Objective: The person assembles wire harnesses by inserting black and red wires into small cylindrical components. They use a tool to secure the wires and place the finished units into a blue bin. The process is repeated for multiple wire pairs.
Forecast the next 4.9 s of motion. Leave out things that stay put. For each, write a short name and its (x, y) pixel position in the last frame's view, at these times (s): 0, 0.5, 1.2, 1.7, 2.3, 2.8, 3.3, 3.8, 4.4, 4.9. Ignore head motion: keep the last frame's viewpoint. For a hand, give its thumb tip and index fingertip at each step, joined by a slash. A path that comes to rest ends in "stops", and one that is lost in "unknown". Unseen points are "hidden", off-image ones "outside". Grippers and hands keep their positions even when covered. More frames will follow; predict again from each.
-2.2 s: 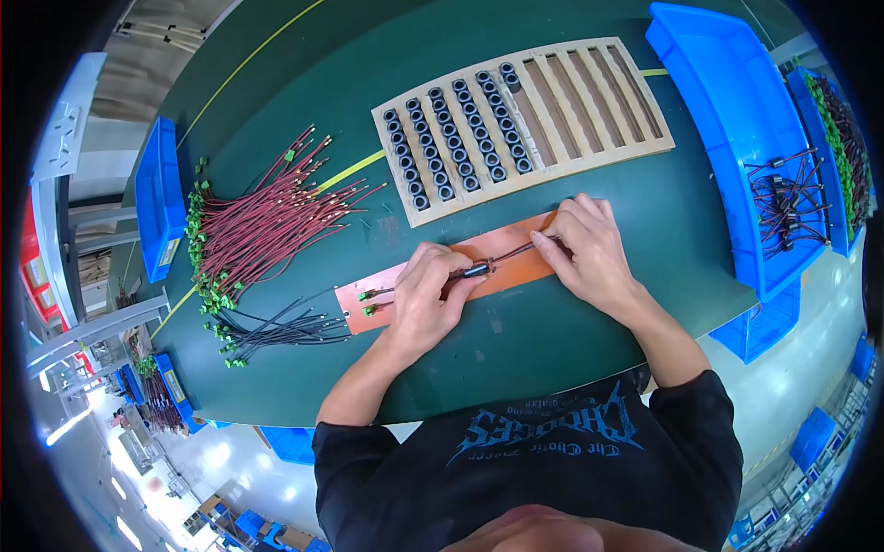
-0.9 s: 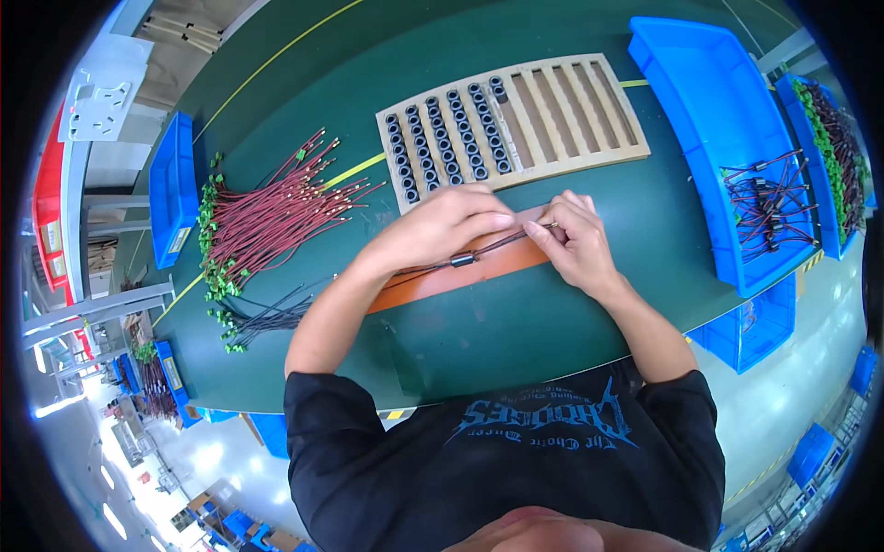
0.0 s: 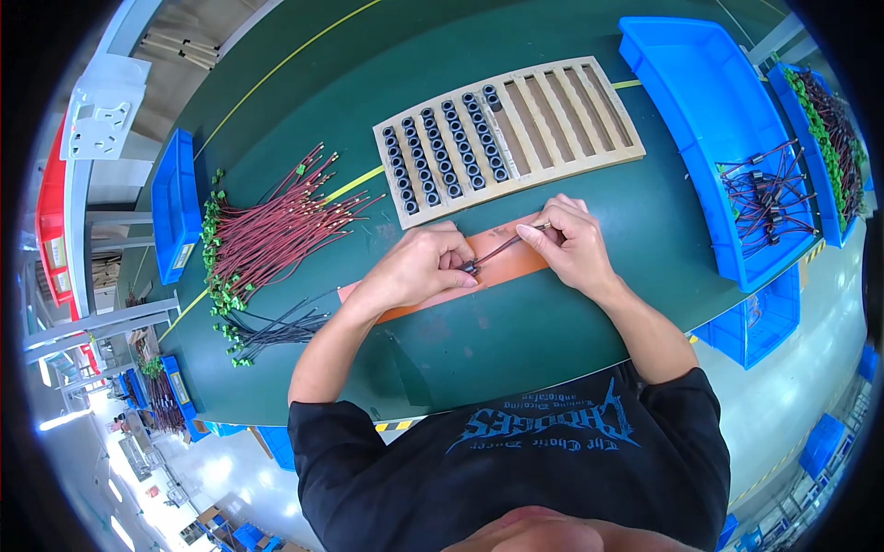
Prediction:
red and black wire harness with ferrite core: (470, 265) (446, 262) (390, 245) (439, 261) (470, 262) (472, 265) (464, 271) (468, 271) (380, 302) (411, 255)
left hand: (468, 283)/(467, 260) (450, 269)/(463, 262) (369, 228)/(407, 251) (444, 267)/(444, 250) (463, 277)/(462, 256) (474, 279)/(470, 252) (474, 280)/(467, 259) (481, 287)/(479, 254) (405, 302)/(400, 244) (412, 261)/(437, 253)
right hand: (521, 231)/(540, 237) (499, 201)/(492, 211) (393, 162)/(407, 172) (486, 208)/(497, 214) (529, 215)/(546, 223) (531, 217)/(547, 223) (508, 237)/(517, 191) (500, 251)/(491, 254) (378, 226)/(357, 247) (370, 165)/(362, 209)

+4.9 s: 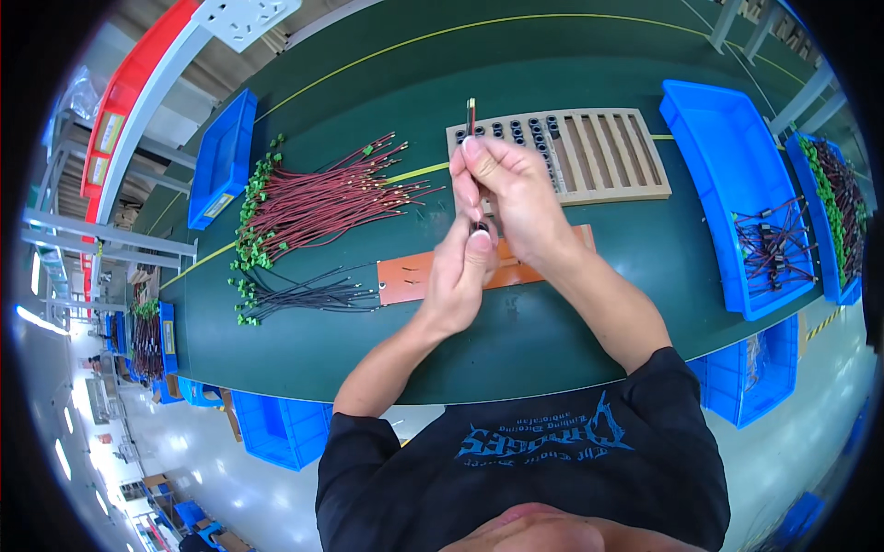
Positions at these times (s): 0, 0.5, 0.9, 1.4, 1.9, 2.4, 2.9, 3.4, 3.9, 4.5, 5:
red and black wire harness with ferrite core: (479, 225) (654, 220) (821, 224) (770, 234) hidden hidden hidden hidden hidden hidden hidden
black cylindrical ferrite core: (554, 128) (554, 128) (554, 128) (554, 128) hidden hidden hidden hidden hidden (574, 120) (567, 239)
red wire with green connector: hidden hidden hidden hidden hidden hidden (236, 222) (274, 282) hidden hidden (469, 299)
black wire with green connector: hidden hidden hidden hidden hidden hidden hidden hidden (280, 284) (174, 306) (469, 302)
left hand: (479, 230)/(494, 238) (514, 306)/(511, 271) (513, 332)/(525, 312) (519, 332)/(526, 316) (510, 327)/(513, 318) (319, 213)/(320, 203) (228, 214)/(232, 214) (287, 283)/(292, 273) (288, 278)/(289, 266) (145, 279)/(149, 265) (510, 287)/(513, 292)
right hand: (472, 138)/(453, 172) (666, 197)/(639, 208) (837, 208)/(820, 208) (773, 200)/(778, 197) (558, 136)/(564, 128) (559, 138)/(559, 130) (560, 137)/(557, 125) (564, 135)/(561, 124) (563, 134)/(561, 124) (569, 120)/(569, 110) (588, 226)/(562, 227)

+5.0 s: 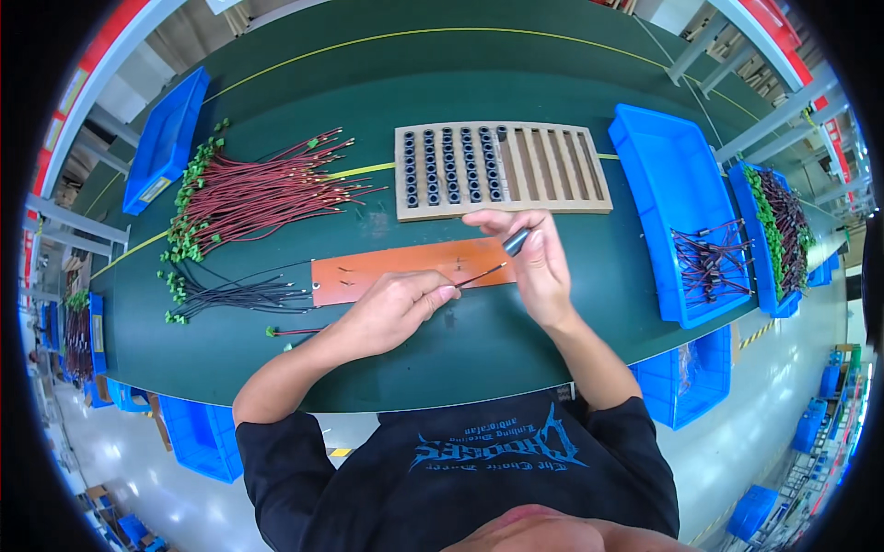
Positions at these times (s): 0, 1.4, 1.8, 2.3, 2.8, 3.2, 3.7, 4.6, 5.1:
black cylindrical ferrite core: (517, 241) (489, 250) (502, 243) (440, 289) (407, 271) (380, 271) stops
red wire with green connector: (407, 301) (407, 292) (426, 288) (468, 280) (466, 273) (436, 267) (449, 267) (463, 271) (465, 269)
black wire with green connector: (407, 304) (411, 295) (429, 290) (467, 276) (457, 269) (427, 264) stops
left hand: (451, 290)/(452, 296) (462, 275)/(469, 260) (448, 287)/(452, 246) (428, 309)/(429, 314) (362, 303)/(369, 276) (341, 284)/(349, 269) (332, 275)/(325, 246) (339, 299)/(335, 283) (335, 289)/(336, 277)
right hand: (536, 230)/(508, 231) (503, 243)/(486, 227) (520, 235)/(488, 225) (455, 284)/(428, 272) (426, 269)/(404, 253) (405, 271)/(385, 255) (390, 269)/(373, 261) stops

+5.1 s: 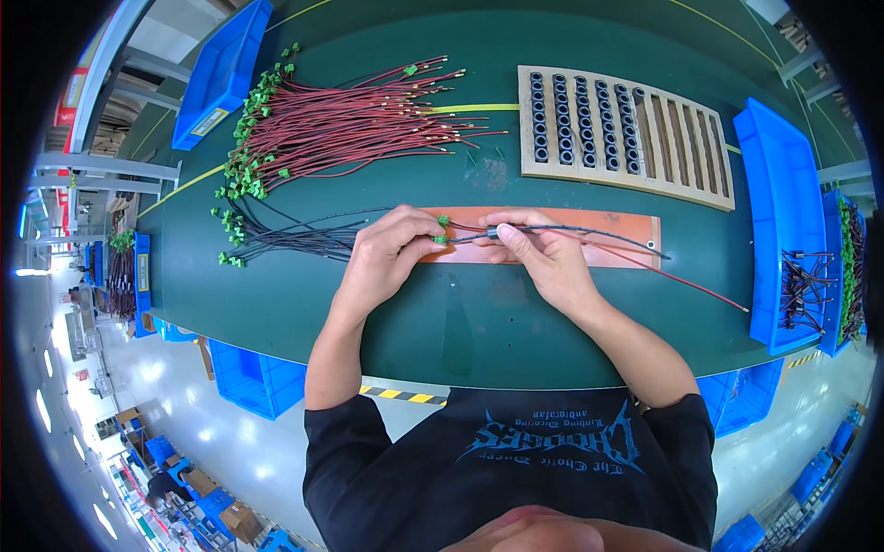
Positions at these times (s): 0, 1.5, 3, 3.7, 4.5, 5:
black cylindrical ferrite core: (496, 232) hidden (567, 212) stops
red wire with green connector: (591, 244) (457, 180) (558, 183) (561, 213) (557, 213) (556, 219)
black wire with green connector: (552, 228) (485, 239) (549, 215) (562, 216) (557, 216) (556, 222)
left hand: (433, 244)/(437, 231) (376, 147)/(380, 107) (516, 185)/(523, 173) (537, 227)/(535, 226) stops
right hand: (505, 229)/(486, 221) (475, 225)/(492, 227) (575, 207)/(576, 197) (579, 206)/(591, 206) (577, 215)/(582, 202) (581, 213)/(590, 211)

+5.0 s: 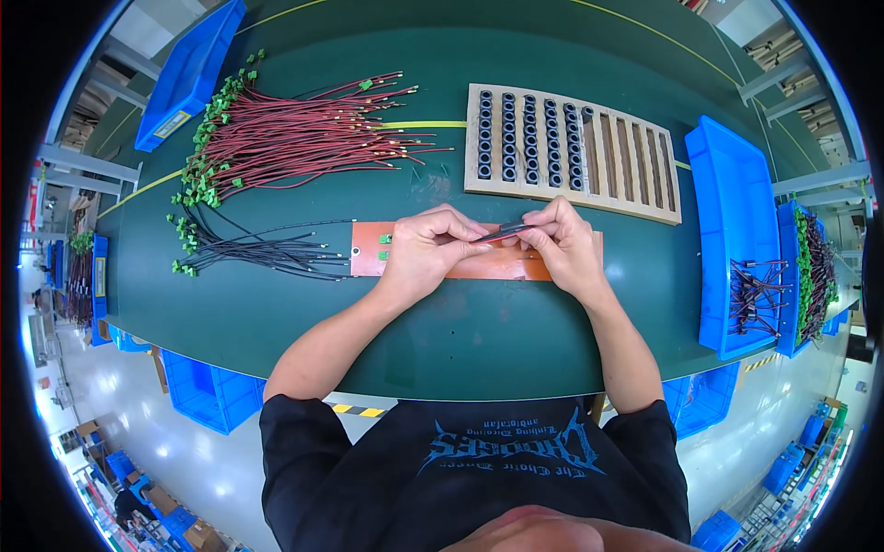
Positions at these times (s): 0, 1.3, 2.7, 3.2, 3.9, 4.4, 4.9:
black cylindrical ferrite core: (512, 228) (496, 247) hidden (491, 249) stops
red wire with green connector: (499, 235) (499, 248) (521, 241) (501, 246) (491, 251) stops
black wire with green connector: (499, 237) (495, 251) (521, 243) (494, 252) stops
left hand: (481, 245)/(476, 241) (484, 255)/(485, 243) (520, 239)/(524, 238) (494, 257)/(495, 226) (479, 262)/(482, 246) stops
right hand: (523, 228)/(533, 227) (573, 216)/(565, 213) (537, 234)/(533, 238) (535, 235)/(535, 247) (553, 245)/(563, 254) stops

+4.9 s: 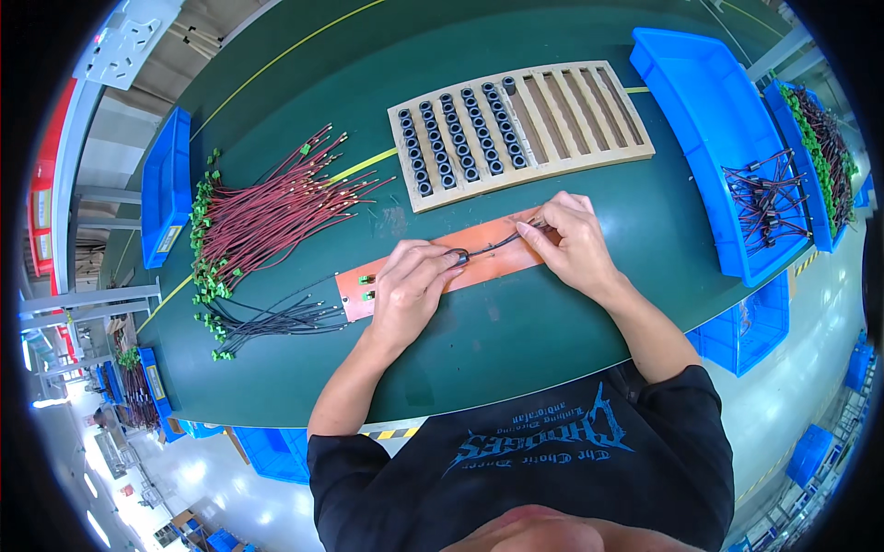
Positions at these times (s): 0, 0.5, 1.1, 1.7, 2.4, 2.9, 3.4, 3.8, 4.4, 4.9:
black cylindrical ferrite core: (459, 257) (463, 255) (465, 255) (466, 257) (467, 257) (470, 255) (480, 254) stops
left hand: (454, 269)/(454, 256) (463, 266)/(461, 258) (469, 267)/(463, 258) (469, 269)/(460, 265) (471, 266)/(461, 260) (476, 264)/(461, 240) (473, 268)/(470, 239) (445, 276)/(445, 255) (368, 312)/(356, 294) (349, 291)/(350, 282)
right hand: (522, 229)/(533, 229) (523, 229)/(531, 229) (522, 230)/(536, 234) (526, 223)/(536, 228) (522, 226)/(530, 230) (528, 227)/(540, 229) (534, 217)/(542, 221) (533, 217)/(543, 220) (537, 215)/(548, 218) (535, 216)/(547, 215)

